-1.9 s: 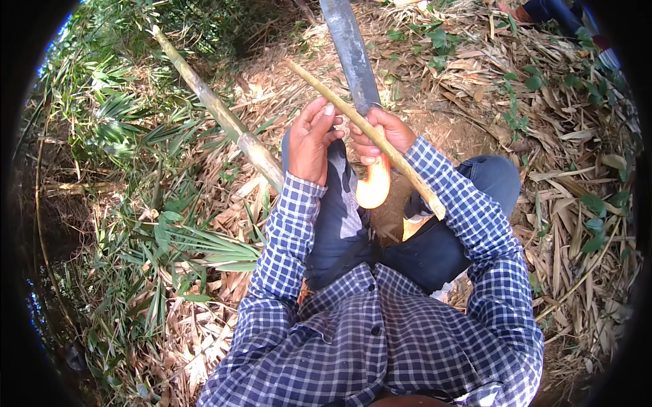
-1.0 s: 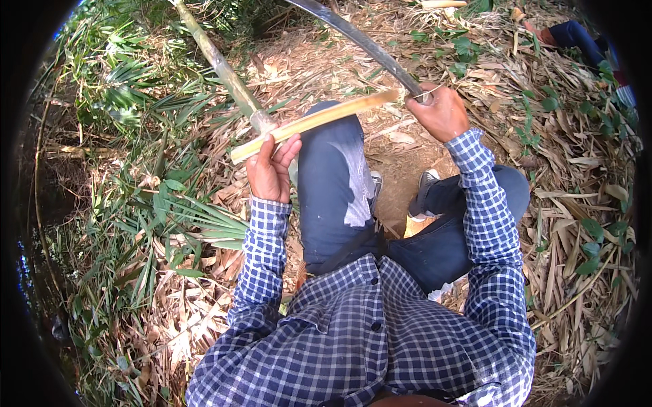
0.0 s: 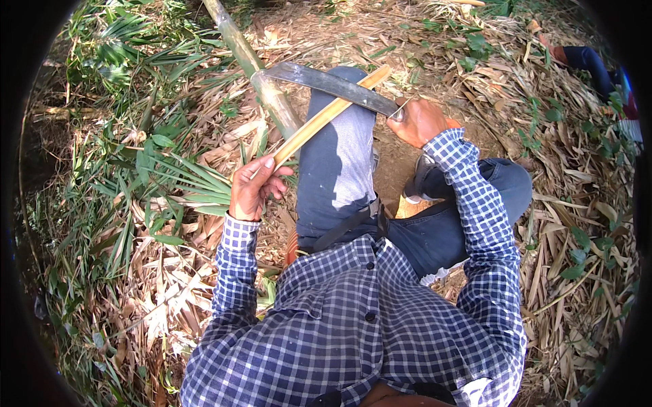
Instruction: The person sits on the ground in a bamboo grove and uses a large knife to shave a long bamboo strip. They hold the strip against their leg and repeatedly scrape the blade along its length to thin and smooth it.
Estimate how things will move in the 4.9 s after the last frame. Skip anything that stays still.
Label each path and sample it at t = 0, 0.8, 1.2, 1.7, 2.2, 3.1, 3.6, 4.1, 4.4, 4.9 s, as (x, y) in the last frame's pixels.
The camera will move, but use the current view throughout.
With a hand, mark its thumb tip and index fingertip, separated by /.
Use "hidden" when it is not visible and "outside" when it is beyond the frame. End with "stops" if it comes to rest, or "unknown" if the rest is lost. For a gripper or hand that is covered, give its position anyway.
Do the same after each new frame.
large knife with orange handle: (351, 92) (344, 114) (348, 122) (361, 123) (364, 143) (372, 133) (395, 87) (386, 110) (409, 82) (378, 137)
flat pale bamboo strip: (322, 119) (343, 89) (345, 89) (354, 95) (363, 105) (370, 105) (369, 108) (361, 117) (367, 111) (369, 111)
left hand: (268, 161)/(281, 157) (329, 132)/(337, 139) (330, 132)/(337, 144) (335, 144)/(346, 150) (346, 157)/(355, 161) (351, 159)/(357, 163) (345, 156)/(356, 164) (343, 154)/(352, 161) stops
right hand: (390, 121)/(406, 116) (376, 129)/(389, 123) (379, 135)/(394, 130) (394, 138)/(403, 129) (399, 150)/(410, 143) (405, 142)/(414, 133) (419, 117)/(427, 113) (421, 121)/(426, 106) (434, 110)/(438, 102) (410, 148)/(419, 143)

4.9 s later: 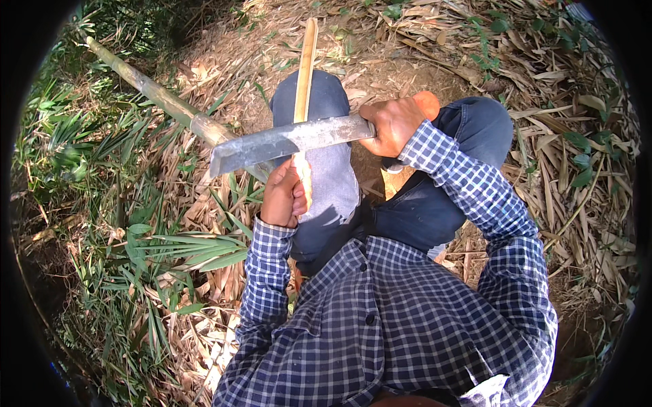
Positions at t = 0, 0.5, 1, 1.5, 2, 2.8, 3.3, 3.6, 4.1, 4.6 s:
large knife with orange handle: (324, 132) (346, 37) (331, 130) (338, 84) (351, 54) (332, 139) (332, 89) (333, 66) (343, 37) (324, 132)
flat pale bamboo strip: (302, 112) (303, 112) (307, 107) (310, 115) (313, 108) (318, 112) (313, 110) (314, 109) (308, 109) (301, 110)
left hand: (296, 162)/(307, 166) (298, 162)/(307, 167) (306, 164)/(314, 172) (309, 159)/(318, 172) (317, 163)/(326, 166) (318, 171)/(325, 155) (315, 173)/(324, 156) (315, 180)/(324, 162) (309, 170)/(320, 155) (301, 160)/(318, 166)
right hand: (361, 128)/(369, 119) (379, 58)/(383, 52) (371, 132)/(378, 119) (382, 104)/(391, 98) (389, 95)/(395, 88) (374, 139)/(382, 127) (376, 102)/(384, 94) (373, 85)/(381, 77) (382, 68)/(387, 60) (358, 140)/(373, 133)

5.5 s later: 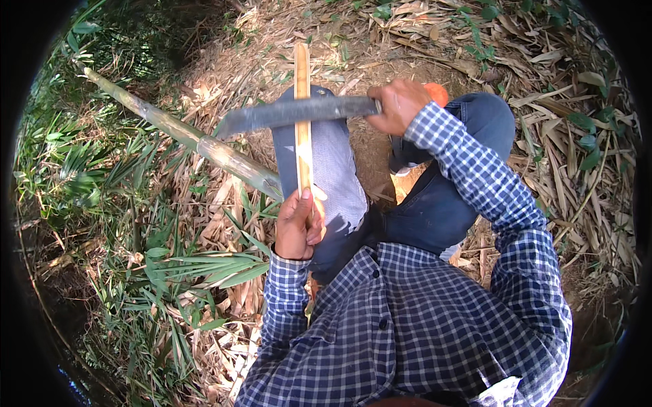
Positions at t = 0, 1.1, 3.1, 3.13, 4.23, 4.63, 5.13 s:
large knife with orange handle: (331, 108) (332, 102) (335, 145) (334, 127) (324, 121) (319, 129) (329, 51)
flat pale bamboo strip: (304, 137) (300, 142) (308, 135) (310, 145) (301, 154) (297, 155) (286, 126)
left hand: (304, 191)/(319, 199) (294, 194)/(308, 212) (313, 196)/(329, 199) (312, 196)/(328, 198) (300, 209)/(315, 217) (298, 209)/(312, 217) (285, 194)/(302, 193)
right hand: (373, 112)/(376, 101) (372, 125)/(373, 111) (378, 143)/(387, 131) (377, 138)/(387, 128) (362, 125)/(371, 111) (364, 119)/(368, 105) (369, 92)/(375, 85)

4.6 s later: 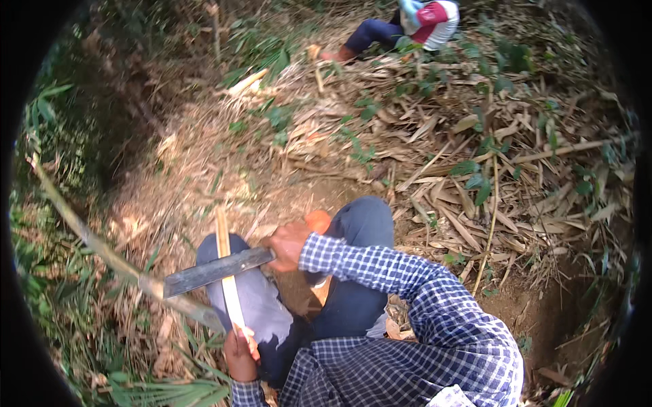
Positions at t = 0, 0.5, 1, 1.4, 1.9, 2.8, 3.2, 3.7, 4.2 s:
large knife with orange handle: (242, 261) (241, 195) (248, 288) (243, 253) (246, 261) (248, 291) (249, 280) (250, 286) (244, 217)
flat pale bamboo strip: (229, 285) (217, 262) (223, 270) (226, 278) (228, 282) (229, 274) (224, 274) (222, 283) (222, 285)
left hand: (239, 328)/(253, 333) (226, 317)/(239, 315) (235, 317)/(239, 306) (237, 328)/(238, 315) (240, 337)/(237, 323) (231, 323)/(246, 325) (230, 326)/(243, 327) (229, 336)/(243, 336) (226, 340)/(241, 340)
right hand: (276, 248)/(278, 236) (276, 227)/(280, 218) (282, 281)/(287, 270) (282, 261)/(287, 251) (281, 253)/(285, 244) (285, 291)/(288, 280) (288, 283)/(291, 272) (282, 274)/(285, 264) (278, 235)/(281, 225)

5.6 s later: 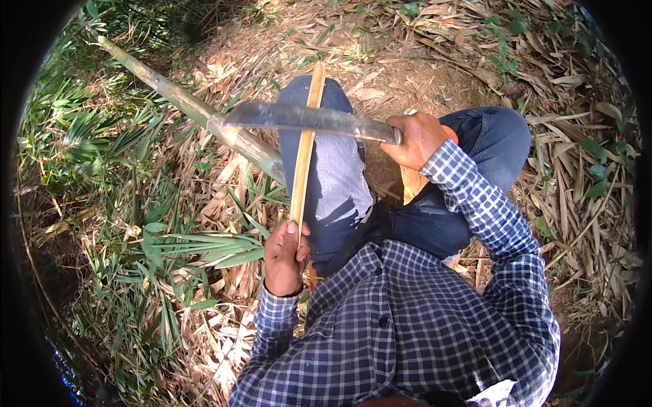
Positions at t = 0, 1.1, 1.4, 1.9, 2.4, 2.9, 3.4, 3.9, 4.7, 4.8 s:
large knife with orange handle: (341, 123) (338, 152) (339, 137) (338, 111) (336, 88) (335, 95) (326, 104) (329, 83) (331, 129) (331, 148)
left hand: (289, 222)/(306, 232) (303, 214)/(315, 201) (304, 217)/(316, 204) (302, 220)/(314, 206) (300, 222)/(313, 207) (301, 225)/(312, 210) (304, 226)/(314, 209) (306, 227)/(316, 211) (310, 210)/(326, 200) (311, 212)/(326, 202)
right hand: (387, 138)/(391, 126) (381, 159)/(390, 146) (381, 145)/(390, 134) (383, 130)/(387, 115) (375, 117)/(380, 107) (372, 113)/(378, 104) (363, 116)/(375, 110) (362, 114)/(371, 108) (371, 154)/(380, 140) (374, 157)/(380, 145)

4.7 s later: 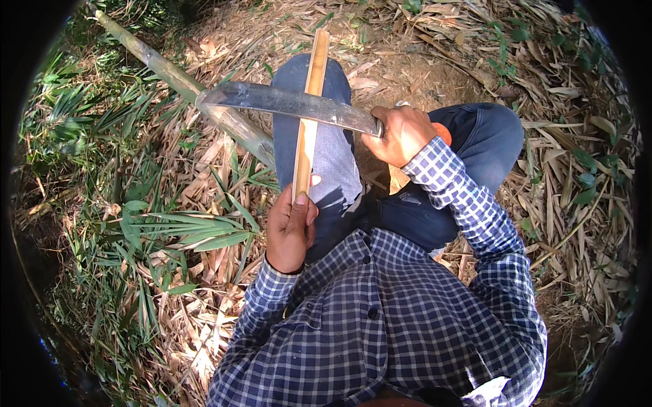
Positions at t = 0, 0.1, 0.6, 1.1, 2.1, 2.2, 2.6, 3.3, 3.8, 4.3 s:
large knife with orange handle: (326, 111) (324, 131) (331, 71) (317, 104) (375, 42) (371, 49) (353, 83) (368, 80) (319, 143) (328, 116)
flat pale bamboo strip: (309, 120) (309, 118) (307, 119) (300, 129) (319, 131) (328, 140) (311, 130) (346, 66) (305, 97) (302, 112)
left hand: (300, 192)/(316, 183) (301, 195)/(316, 185) (298, 202)/(311, 187) (292, 214)/(304, 198) (286, 208)/(298, 197) (283, 202)/(294, 192) (241, 125)/(239, 126) (344, 129)/(358, 125) (300, 147)/(314, 155) (292, 178)/(308, 187)
right hand: (365, 139)/(375, 127) (368, 143)/(375, 131) (369, 106)/(374, 94) (355, 109)/(359, 100) (389, 79)/(393, 66) (390, 91)/(389, 68) (378, 132)/(380, 130) (356, 138)/(346, 141) (362, 158)/(374, 146) (372, 139)/(379, 126)

